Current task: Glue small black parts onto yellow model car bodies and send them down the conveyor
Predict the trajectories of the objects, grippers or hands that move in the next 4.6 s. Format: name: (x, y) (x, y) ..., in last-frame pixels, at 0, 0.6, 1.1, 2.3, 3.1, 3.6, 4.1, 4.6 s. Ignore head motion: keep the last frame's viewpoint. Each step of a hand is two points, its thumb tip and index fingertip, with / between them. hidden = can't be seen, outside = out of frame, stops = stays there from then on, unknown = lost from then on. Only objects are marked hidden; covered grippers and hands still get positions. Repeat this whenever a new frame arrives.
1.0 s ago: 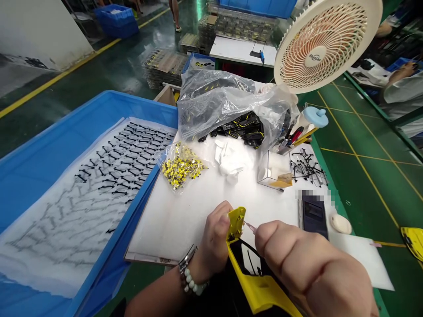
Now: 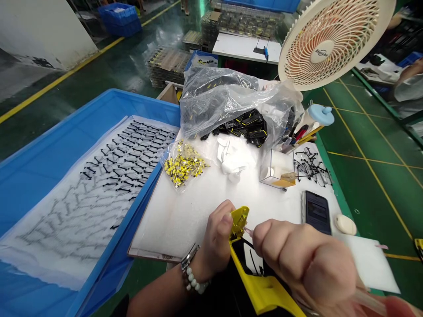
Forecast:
yellow model car body: (261, 284) (263, 285) (264, 286) (262, 286) (258, 280) (254, 279) (249, 286) (246, 284)
clear plastic syringe: (324, 280) (324, 281) (327, 284) (323, 273) (404, 276) outside outside outside
left hand: (227, 209)/(235, 230) (226, 209)/(234, 231) (227, 210)/(237, 229) (224, 211)/(236, 228) (229, 208)/(239, 221) (225, 208)/(234, 219) (223, 209)/(232, 219) (220, 208)/(231, 219)
right hand: (384, 299)/(323, 304) outside/(313, 310) outside (396, 287)/(325, 291) unknown

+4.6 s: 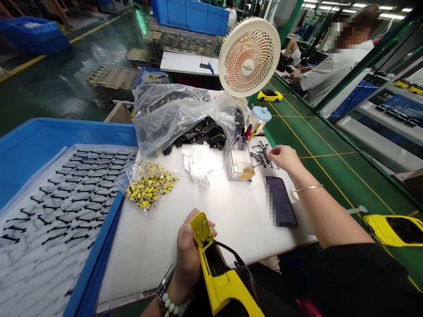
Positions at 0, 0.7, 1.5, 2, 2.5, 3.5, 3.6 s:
small black-framed window part: (270, 157) (218, 228) (214, 227) stops
left hand: (190, 218)/(205, 225) (192, 219)/(205, 230) (192, 218)/(202, 234) (194, 218)/(204, 235) (195, 217)/(203, 235) (203, 233)/(203, 239) (202, 234)/(202, 241)
right hand: (268, 153)/(271, 155) (224, 227)/(232, 233) (222, 227)/(229, 235) (224, 226)/(231, 233) (222, 222)/(228, 231) (216, 178)/(224, 180) (208, 148)/(209, 148)

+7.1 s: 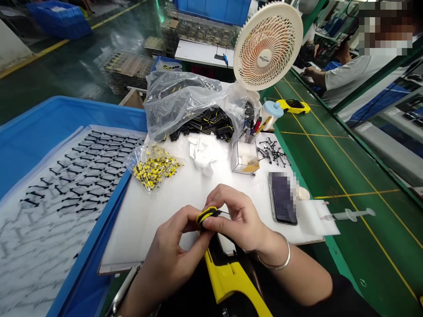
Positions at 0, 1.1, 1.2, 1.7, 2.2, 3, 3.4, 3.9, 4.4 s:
yellow model car body: (231, 275) (226, 275) (226, 275) (224, 277) (222, 273) (224, 264) (226, 265) (230, 262) (238, 268)
small black-framed window part: (223, 214) (219, 217) (220, 217) (219, 221) (219, 220) hidden hidden hidden hidden
left hand: (207, 228)/(208, 227) (201, 225)/(206, 218) (203, 229)/(207, 215) (202, 231)/(206, 219) (201, 230)/(206, 219) (202, 272)/(217, 254) (205, 272)/(224, 272) (209, 273)/(221, 273) (216, 268)/(227, 273)
right hand: (201, 224)/(211, 219) (201, 240)/(201, 224) (203, 238)/(202, 223) (201, 241)/(201, 226) (230, 244)/(218, 205) (238, 223)/(229, 255) (231, 240)/(231, 245) (244, 253)/(235, 249) (247, 241)/(237, 245)

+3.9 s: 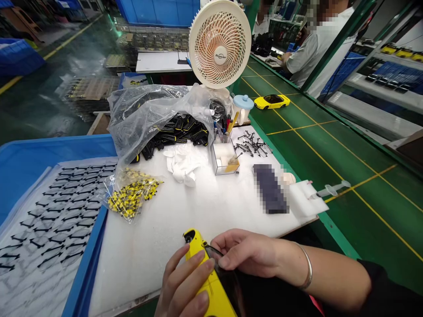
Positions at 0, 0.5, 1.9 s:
yellow model car body: (215, 284) (222, 289) (249, 209)
left hand: (194, 303)/(207, 299) (200, 296)/(213, 297) unknown
right hand: (224, 272)/(220, 266) (225, 258)/(221, 261) (274, 270)/(267, 200)

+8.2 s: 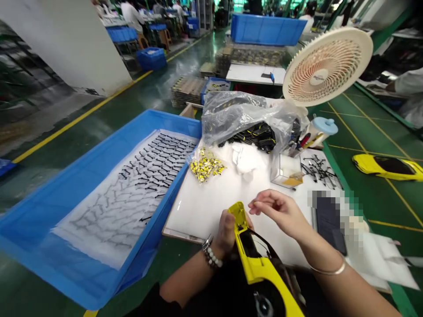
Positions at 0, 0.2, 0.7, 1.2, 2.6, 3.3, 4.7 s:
yellow model car body: hidden (283, 279) (288, 273) (288, 274) (278, 268) (279, 267) (284, 252)
right hand: (252, 203)/(252, 205) (279, 210)/(274, 207) (272, 213)/(273, 218) (269, 216)/(275, 215) (267, 216)/(274, 230) (268, 220)/(277, 231) (275, 222)/(284, 232)

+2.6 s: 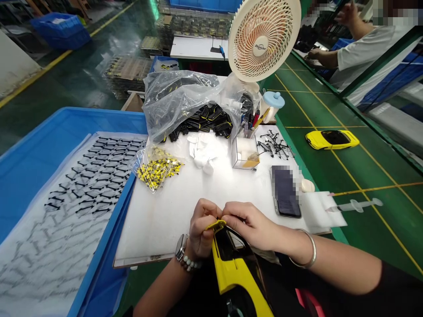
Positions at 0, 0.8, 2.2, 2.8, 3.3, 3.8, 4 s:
yellow model car body: (237, 271) (237, 271) (237, 257) (235, 257) (230, 255) (235, 250) (235, 248)
small white glue bottle: (208, 167) (208, 167) (208, 167) (208, 167) (209, 168) (277, 186) (295, 209)
left hand: (204, 234)/(217, 231) (203, 238)/(220, 226) (210, 244)/(224, 227) (208, 237)/(229, 219) (200, 204)/(223, 212) (206, 193)/(223, 205) (206, 192)/(225, 205)
right hand: (222, 216)/(232, 228) (224, 221)/(234, 229) (231, 220)/(240, 229) (214, 180)/(217, 173) (203, 171)/(207, 168) (283, 179)/(275, 189) (306, 207)/(289, 200)

